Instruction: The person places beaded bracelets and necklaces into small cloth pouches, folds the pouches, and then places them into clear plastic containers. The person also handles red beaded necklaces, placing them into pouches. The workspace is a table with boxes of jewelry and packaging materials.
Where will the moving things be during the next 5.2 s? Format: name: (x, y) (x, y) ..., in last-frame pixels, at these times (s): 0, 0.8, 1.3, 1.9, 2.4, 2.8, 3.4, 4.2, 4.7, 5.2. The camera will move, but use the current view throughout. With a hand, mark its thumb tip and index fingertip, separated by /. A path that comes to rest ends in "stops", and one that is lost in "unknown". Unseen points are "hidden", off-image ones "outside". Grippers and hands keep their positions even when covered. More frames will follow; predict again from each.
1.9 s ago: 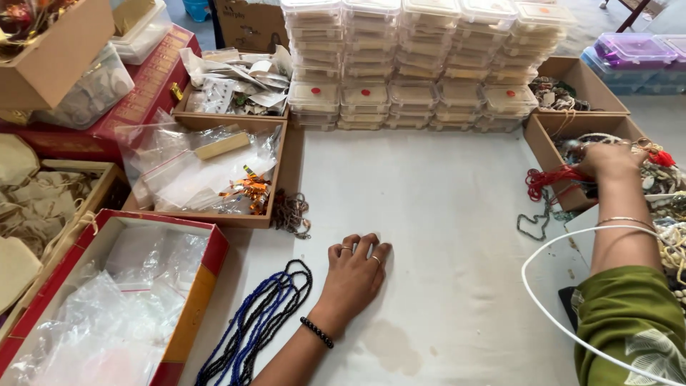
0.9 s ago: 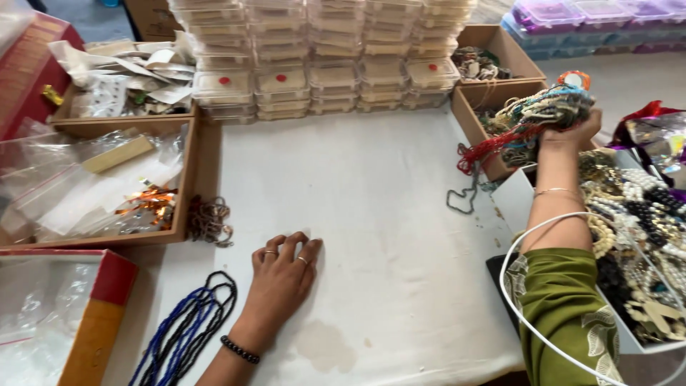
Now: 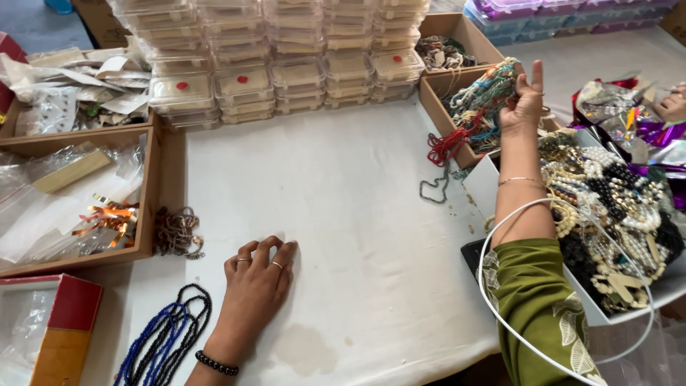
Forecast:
red multi-strand beaded necklace: (448, 144) (461, 154) (329, 251) (351, 238) (376, 236) (325, 260) (295, 274) (333, 254) (297, 231) (338, 237)
orange beaded strand with white tag: hidden (396, 156) (377, 168) (423, 154) (395, 154) (375, 169) (352, 168) (394, 173) (324, 197) (312, 223)
tangled bunch of multicolored bead necklaces: (486, 96) (516, 124) stops
left hand: (287, 269)/(291, 243) (304, 256)/(305, 227) (356, 186)/(357, 174) (285, 204)/(285, 198) (391, 198)/(385, 175) (354, 180)/(353, 169) (350, 159)/(347, 152) (338, 214)/(363, 178) (319, 170)/(321, 145) (324, 169)/(322, 158)
right hand: (519, 74)/(537, 61) (376, 108)/(370, 115) (397, 123)/(374, 114) (437, 92)/(424, 91) (370, 142)/(370, 124) (402, 120)/(408, 108) (362, 178)/(358, 125) (460, 104)/(442, 113) (385, 142)/(396, 121) (340, 175)/(346, 155)

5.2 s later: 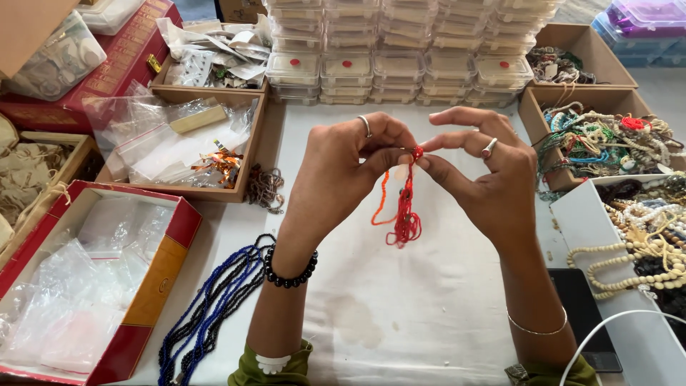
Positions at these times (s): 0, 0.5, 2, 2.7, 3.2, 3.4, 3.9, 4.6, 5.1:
red multi-strand beaded necklace: (405, 217) (391, 208) (391, 193) (404, 170) (337, 187) (346, 220) (347, 184) (389, 173) (403, 175)
orange beaded strand with white tag: (384, 198) (388, 186) (438, 137) (494, 121) (416, 172) (408, 206) (410, 253) (415, 265) (415, 265)
left hand: (407, 151)/(406, 142) (414, 147)/(414, 135) (383, 144)/(375, 144) (319, 119)/(315, 124) (312, 106)/(316, 106) (364, 127)/(361, 127) (346, 99)/(344, 103) (388, 130)/(390, 116) (395, 154)/(400, 140)
right hand: (418, 161)/(429, 144) (432, 162)/(432, 150) (503, 123)/(500, 122) (628, 104)/(632, 115) (492, 162)/(492, 141) (435, 179)/(427, 164) (426, 237)/(415, 221) (407, 169)/(392, 146) (426, 152)/(419, 138)

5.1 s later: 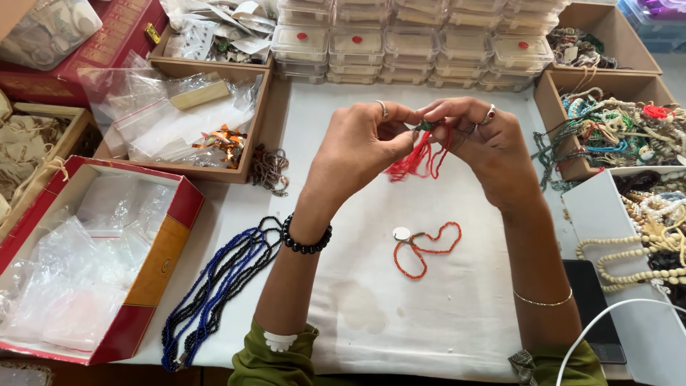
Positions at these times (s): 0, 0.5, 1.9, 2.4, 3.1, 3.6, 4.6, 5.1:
red multi-strand beaded necklace: (416, 157) (401, 185) (396, 166) (384, 186) (386, 185) (391, 182) (489, 115) (422, 138)
left hand: (409, 134)/(414, 119) (411, 123)/(410, 126) (353, 145)/(358, 153) (331, 169)/(324, 150) (388, 202)/(385, 198) (381, 206)/(380, 204) (349, 169)/(359, 166) (354, 162)/(351, 151)
right hand: (441, 133)/(435, 118) (435, 137)/(423, 134) (437, 139)/(434, 141) (410, 167)/(406, 159) (409, 164)/(403, 179) (451, 131)/(413, 148) (434, 118)/(438, 119) (361, 142)/(366, 126)

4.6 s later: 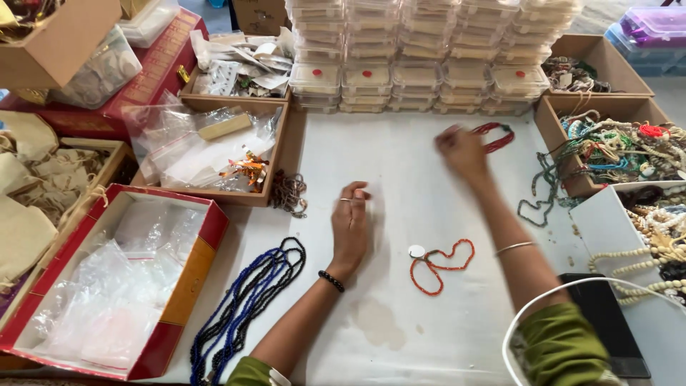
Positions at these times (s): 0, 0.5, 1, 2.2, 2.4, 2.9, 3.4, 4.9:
red multi-strand beaded necklace: (493, 136) (428, 160) (385, 160) stops
orange beaded strand with white tag: (439, 265) (439, 265) (438, 255) (428, 222) (413, 205) (424, 215) (427, 212) (402, 230)
left hand: (359, 191)/(368, 187) (364, 184)/(360, 173) (410, 287)/(408, 272) (392, 214)/(414, 231) (371, 191)/(402, 186) (405, 221)/(419, 229) (404, 214)/(422, 220) (94, 144)/(68, 154)
right hand: (439, 140)/(443, 141) (369, 165)/(375, 150) (441, 227)/(435, 208) (433, 209)/(429, 203) (419, 218)/(416, 206) (421, 211)/(417, 192) (433, 228)/(407, 186) (427, 209)/(417, 203)

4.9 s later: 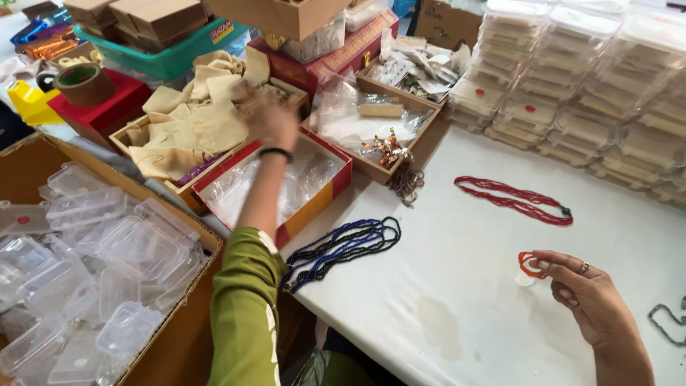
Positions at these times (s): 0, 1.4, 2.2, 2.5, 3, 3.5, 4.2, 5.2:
orange beaded strand with white tag: (531, 266) (547, 255) (578, 251) (579, 251) (549, 257) (525, 270) (541, 261) (520, 276)
beige cloth drawstring pouch: hidden hidden (513, 215) (480, 264) (475, 253) (476, 246) (477, 249) (482, 226)
left hand: (293, 96)/(273, 98) (271, 106)/(240, 118) (480, 190)/(493, 183) (467, 241)/(469, 234) (502, 282)/(490, 275) (488, 283)/(486, 280) (508, 297)/(493, 281) (509, 254)/(504, 247)
right hand: (549, 268)/(537, 257) (571, 261)/(554, 250) (605, 258)/(586, 246) (603, 254)/(585, 246) (562, 262)/(553, 253) (555, 285)/(523, 267) (569, 268)/(537, 246) (539, 280)/(515, 265)

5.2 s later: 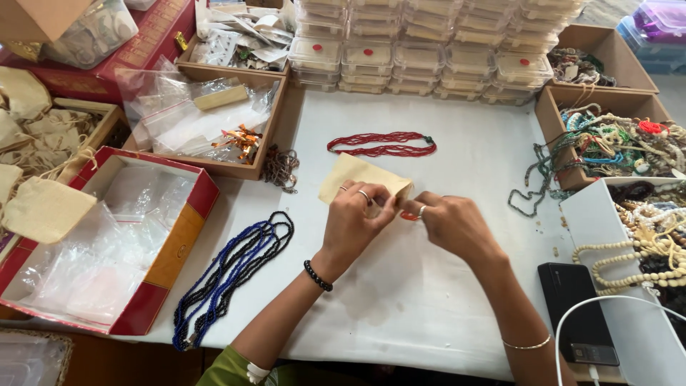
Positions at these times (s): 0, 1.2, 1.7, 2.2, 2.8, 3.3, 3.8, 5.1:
orange beaded strand with white tag: (411, 216) (427, 183) (428, 182) (426, 185) (415, 193) hidden hidden hidden
beige cloth drawstring pouch: (362, 183) (400, 208) (404, 213) (404, 208) (403, 207) (396, 196) (416, 203) (386, 218)
left hand: (393, 202)/(386, 198) (397, 240)/(392, 169) (399, 241)/(398, 179) (404, 238)/(395, 175) (405, 233)/(392, 172) (407, 220)/(377, 165) (391, 197)/(385, 210) (356, 187)/(356, 185)
right hand: (426, 212)/(404, 207) (444, 182)/(442, 172) (446, 185)/(445, 173) (442, 184)/(442, 172) (427, 192)/(424, 181) (392, 210)/(400, 172) (445, 189)/(440, 179) (417, 194)/(415, 188)

